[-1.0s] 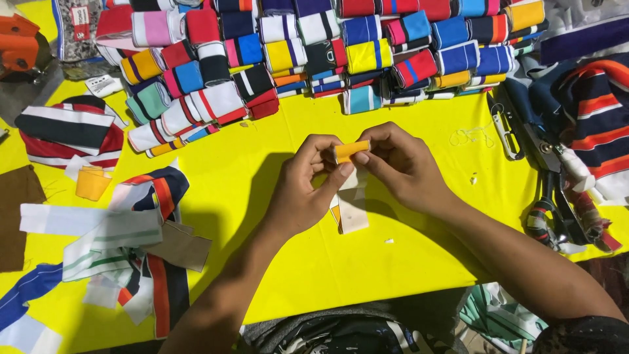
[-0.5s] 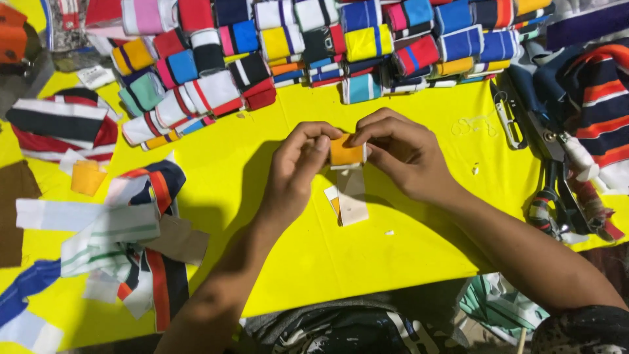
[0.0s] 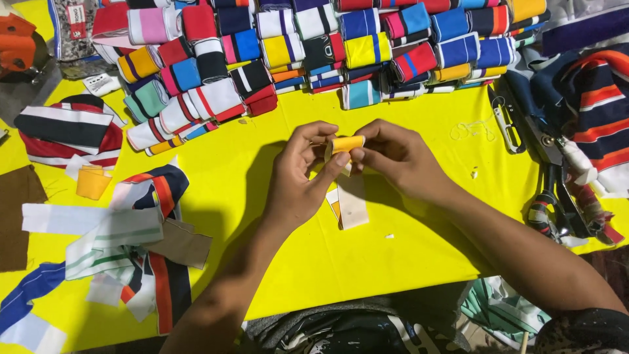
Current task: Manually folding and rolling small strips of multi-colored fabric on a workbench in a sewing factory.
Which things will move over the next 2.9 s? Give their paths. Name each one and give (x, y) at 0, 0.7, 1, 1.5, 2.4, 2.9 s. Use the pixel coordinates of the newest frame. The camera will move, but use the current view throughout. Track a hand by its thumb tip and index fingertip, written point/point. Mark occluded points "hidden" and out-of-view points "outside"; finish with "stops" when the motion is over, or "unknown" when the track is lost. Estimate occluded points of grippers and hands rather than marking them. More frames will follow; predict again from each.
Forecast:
left hand: (345, 157)/(334, 130) (333, 151)/(347, 142) (335, 151)/(343, 143) (337, 155)/(341, 144) (337, 151)/(337, 146) (344, 161)/(336, 148)

